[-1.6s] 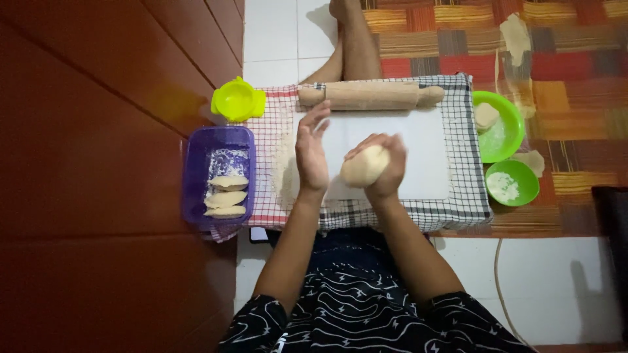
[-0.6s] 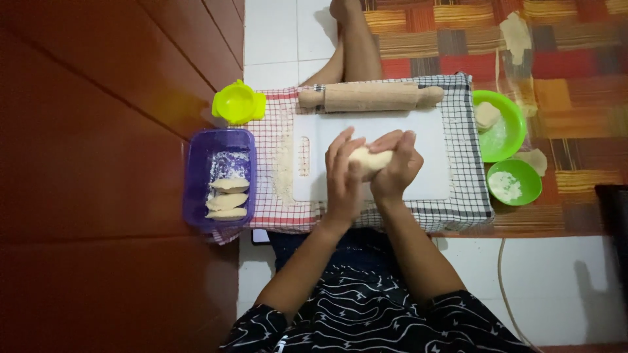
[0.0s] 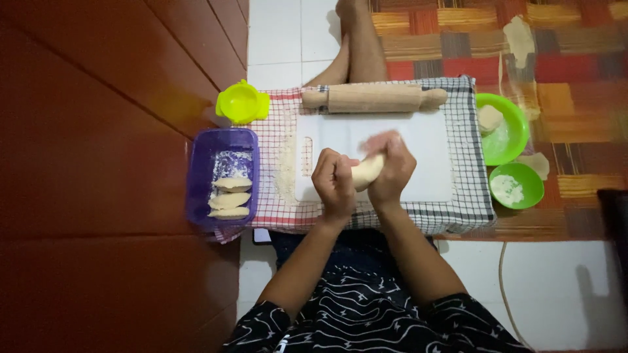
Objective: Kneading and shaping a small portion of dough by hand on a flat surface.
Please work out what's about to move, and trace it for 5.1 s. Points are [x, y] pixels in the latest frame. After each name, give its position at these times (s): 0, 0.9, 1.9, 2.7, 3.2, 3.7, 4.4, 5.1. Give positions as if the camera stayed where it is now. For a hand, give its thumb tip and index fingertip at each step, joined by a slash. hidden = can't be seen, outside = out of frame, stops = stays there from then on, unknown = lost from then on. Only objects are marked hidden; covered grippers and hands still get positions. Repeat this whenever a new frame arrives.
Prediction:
large pale dough ball: [366, 172] [361, 176] [366, 153] [365, 160] [362, 168] [367, 171] [359, 162] [364, 164]
left hand: [345, 156]/[355, 169] [349, 170]/[359, 123] [367, 164]/[351, 139] [366, 167]/[359, 146] [348, 153]/[356, 160] [356, 151]/[366, 160] [366, 139]/[348, 101] [308, 129]/[334, 114]
right hand: [399, 137]/[368, 152] [371, 143]/[355, 103] [418, 131]/[374, 136] [398, 134]/[369, 152] [390, 139]/[368, 151] [394, 138]/[373, 161] [374, 142]/[345, 128] [396, 138]/[362, 145]

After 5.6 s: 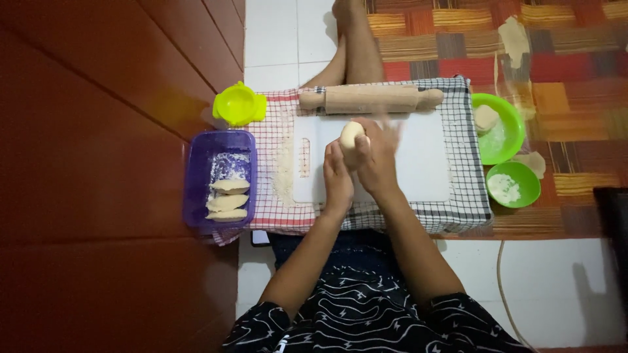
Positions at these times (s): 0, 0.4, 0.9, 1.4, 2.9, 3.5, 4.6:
large pale dough ball: [351, 141] [357, 155] [377, 160] [365, 163] [363, 169] [354, 145] [380, 168]
left hand: [332, 145]/[346, 138] [349, 144]/[354, 141] [376, 162]/[373, 150] [345, 146]/[363, 155] [347, 132]/[340, 121] [338, 152]/[344, 136] [377, 175]/[375, 148]
right hand: [358, 129]/[349, 113] [367, 133]/[355, 127] [422, 127]/[389, 148] [395, 125]/[370, 128] [390, 142]/[355, 154] [371, 136]/[347, 122] [415, 145]/[388, 163]

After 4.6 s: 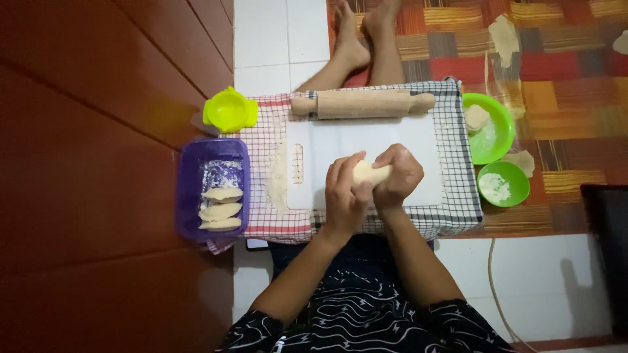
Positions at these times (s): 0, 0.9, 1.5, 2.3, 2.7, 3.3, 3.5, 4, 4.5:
large pale dough ball: [370, 175] [363, 175] [345, 188] [337, 161] [344, 172] [345, 172] [351, 169] [349, 179] [351, 148]
left hand: [368, 182]/[365, 155] [370, 192]/[365, 151] [319, 150]/[320, 136] [322, 156]/[324, 144] [324, 162]/[344, 160] [336, 152]/[344, 166] [340, 173]/[353, 152] [340, 148]/[320, 122] [338, 155]/[334, 138]
right hand: [404, 151]/[378, 169] [386, 152]/[359, 120] [368, 165]/[335, 175] [347, 145]/[349, 121] [366, 143]/[341, 162] [353, 144]/[360, 112] [367, 146]/[345, 110] [357, 162]/[332, 166] [389, 132]/[360, 131]

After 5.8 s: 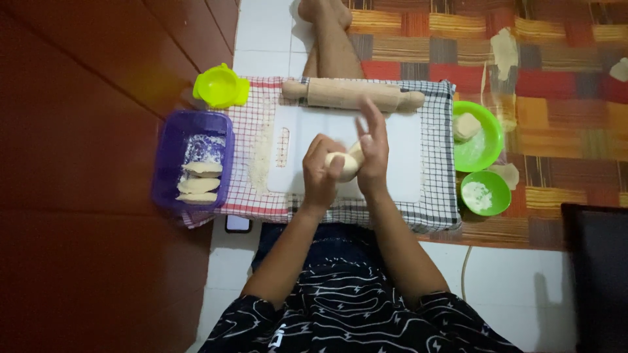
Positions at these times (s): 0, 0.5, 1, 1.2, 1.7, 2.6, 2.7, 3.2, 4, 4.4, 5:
large pale dough ball: [342, 164] [340, 164] [369, 160] [363, 147] [360, 146] [338, 149] [339, 150] [335, 163] [334, 171] [331, 177] [363, 152]
left hand: [341, 154]/[345, 157] [358, 140]/[352, 134] [297, 153]/[322, 123] [356, 161]/[352, 125] [351, 174]/[351, 122] [317, 141]/[330, 133] [315, 139]/[330, 132] [321, 147]/[332, 149] [322, 150]/[330, 105] [316, 139]/[306, 132] [234, 226]/[230, 233]
right hand: [362, 134]/[367, 98] [353, 158]/[323, 130] [409, 130]/[372, 139] [405, 131]/[368, 125] [376, 117]/[343, 107] [346, 137]/[339, 127] [353, 130]/[359, 107] [360, 139]/[339, 150] [333, 159]/[317, 121] [346, 154]/[320, 163] [388, 120]/[362, 133]

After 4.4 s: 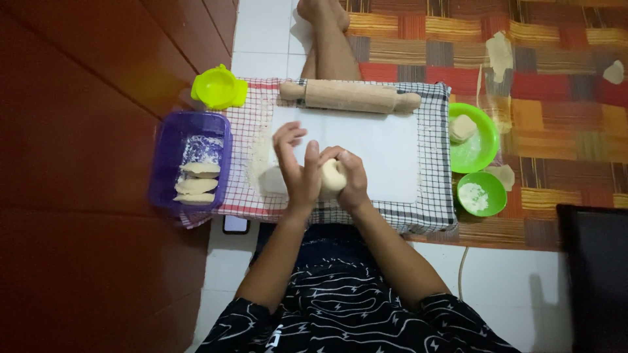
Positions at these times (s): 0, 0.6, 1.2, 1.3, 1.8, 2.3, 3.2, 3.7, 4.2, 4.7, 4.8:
large pale dough ball: [332, 177] [363, 153] [366, 155] [365, 155] [373, 162] [375, 160] [359, 152] [341, 146] [357, 156] [349, 151] [341, 148]
left hand: [317, 140]/[307, 132] [234, 227]/[230, 234] [254, 208]/[225, 206] [257, 212]/[225, 209] [298, 226]/[296, 230] [349, 148]/[347, 140] [341, 144]/[341, 128] [351, 150]/[339, 135] [351, 157]/[353, 138] [367, 157]/[351, 123] [360, 143]/[348, 127]
right hand: [346, 155]/[321, 164] [389, 122]/[362, 134] [392, 122]/[367, 134] [391, 122]/[365, 134] [403, 130]/[375, 144] [405, 129]/[376, 142] [396, 137]/[361, 130] [349, 137]/[371, 107] [386, 118]/[351, 104] [371, 133]/[358, 113] [375, 132]/[366, 110]

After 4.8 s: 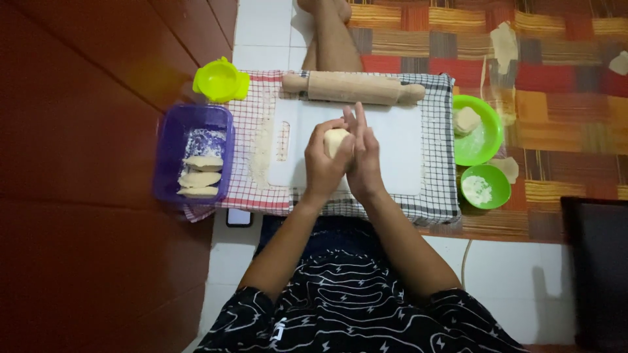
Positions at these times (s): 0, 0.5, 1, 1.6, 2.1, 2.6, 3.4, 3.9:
large pale dough ball: [338, 144] [354, 140] [349, 152] stops
left hand: [356, 139]/[344, 123] [381, 134]/[348, 99] [332, 186]/[319, 156] [320, 151]/[329, 124] [328, 135]/[338, 114] [323, 132]/[335, 113] [344, 140]/[350, 131] [354, 141]/[355, 130]
right hand: [371, 128]/[363, 106] [385, 112]/[373, 105] [366, 106]/[361, 101] [389, 101]/[378, 106] stops

